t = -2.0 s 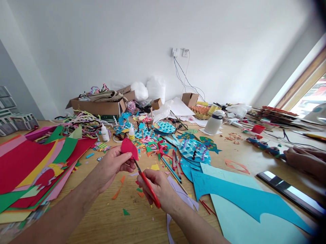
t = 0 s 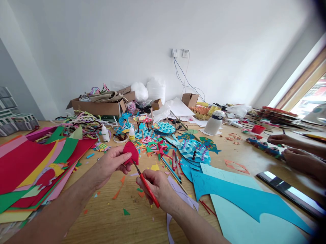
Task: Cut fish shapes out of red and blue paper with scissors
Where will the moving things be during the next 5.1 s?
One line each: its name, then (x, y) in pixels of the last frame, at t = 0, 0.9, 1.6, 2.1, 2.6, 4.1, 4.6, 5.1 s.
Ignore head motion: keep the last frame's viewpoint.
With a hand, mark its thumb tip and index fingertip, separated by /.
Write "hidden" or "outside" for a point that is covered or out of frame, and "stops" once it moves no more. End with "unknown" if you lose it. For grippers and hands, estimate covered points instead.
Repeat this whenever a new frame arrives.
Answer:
red-handled scissors: (146, 185) (146, 184) (150, 180) stops
left hand: (136, 154)/(134, 160) (136, 153)/(134, 158) (139, 155)/(138, 153) (141, 157)/(139, 155) stops
right hand: (133, 178)/(145, 189) (131, 178)/(145, 189) (142, 170)/(140, 186) (143, 171)/(140, 186) (142, 172)/(140, 186) (141, 171)/(141, 186) stops

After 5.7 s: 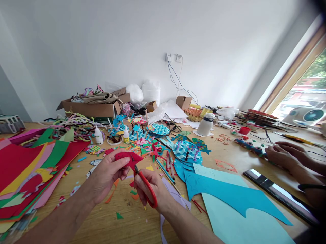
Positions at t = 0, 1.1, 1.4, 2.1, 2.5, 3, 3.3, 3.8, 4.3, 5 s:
small red paper fish piece: (129, 159) (129, 160) (131, 161) (133, 162) (132, 163) (131, 163) (130, 164) (129, 165) (131, 164) (132, 166)
left hand: (132, 157)/(133, 158) (130, 155)/(127, 157) (132, 157)/(130, 159) (135, 159)/(133, 165) (134, 159)/(132, 166) (134, 159)/(131, 166) (132, 159)/(130, 164) (133, 160)/(131, 166) stops

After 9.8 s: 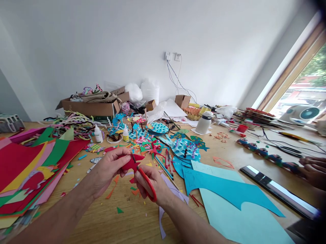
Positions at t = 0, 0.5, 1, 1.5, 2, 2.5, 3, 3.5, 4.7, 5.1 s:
left hand: (134, 156)/(132, 160) (134, 156)/(131, 159) (134, 156)/(132, 160) (134, 156)/(131, 161) (132, 154)/(131, 153) (134, 156)/(137, 158) (134, 156)/(137, 158) (133, 156)/(132, 158) stops

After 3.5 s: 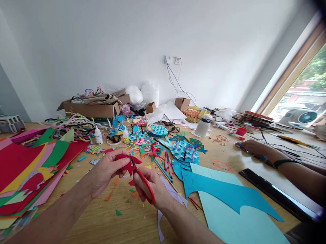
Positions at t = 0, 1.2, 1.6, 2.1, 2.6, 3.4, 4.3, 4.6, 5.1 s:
red-handled scissors: (142, 179) (141, 179) (142, 179) (145, 175) (143, 179) (142, 179) (142, 180) (141, 179) (146, 171)
left hand: (133, 158)/(131, 160) (132, 157)/(132, 160) (132, 157)/(131, 161) (131, 158)/(129, 161) (132, 160)/(130, 165) (131, 161)/(129, 164) (131, 161)/(130, 163) (131, 160)/(129, 164) (139, 165)/(135, 170)
right hand: (132, 172)/(135, 186) (132, 173)/(134, 186) (129, 174)/(136, 188) (136, 166)/(139, 182) (131, 173)/(134, 186) (129, 176)/(136, 187) (128, 177)/(138, 186) (130, 175)/(138, 186) (132, 175)/(140, 168)

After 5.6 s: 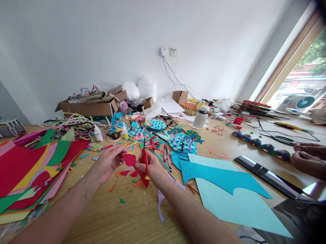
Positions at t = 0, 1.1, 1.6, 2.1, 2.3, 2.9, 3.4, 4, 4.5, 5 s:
red-handled scissors: (145, 160) (144, 161) (141, 162) (159, 146) (169, 139) (220, 191) (225, 191) (216, 187) (231, 202) (198, 203)
small red paper fish piece: (129, 160) (77, 145) (41, 179) (36, 183) (32, 186) hidden hidden hidden hidden hidden
blue paper sheet with curved cutouts: (221, 177) (221, 177) (221, 177) (221, 177) (221, 177) (221, 177) (221, 177) (229, 178) (216, 177) (181, 181)
left hand: (127, 147)/(126, 151) (79, 144)/(78, 142) (54, 155)/(55, 151) unknown
right hand: (134, 165)/(141, 160) (132, 166)/(140, 162) (129, 169)/(138, 164) (147, 148)/(152, 148) (156, 144)/(163, 142) (214, 192)/(220, 197) (221, 194)/(221, 192) (217, 188)/(215, 187) (216, 191)/(219, 200) (189, 198)/(185, 196)

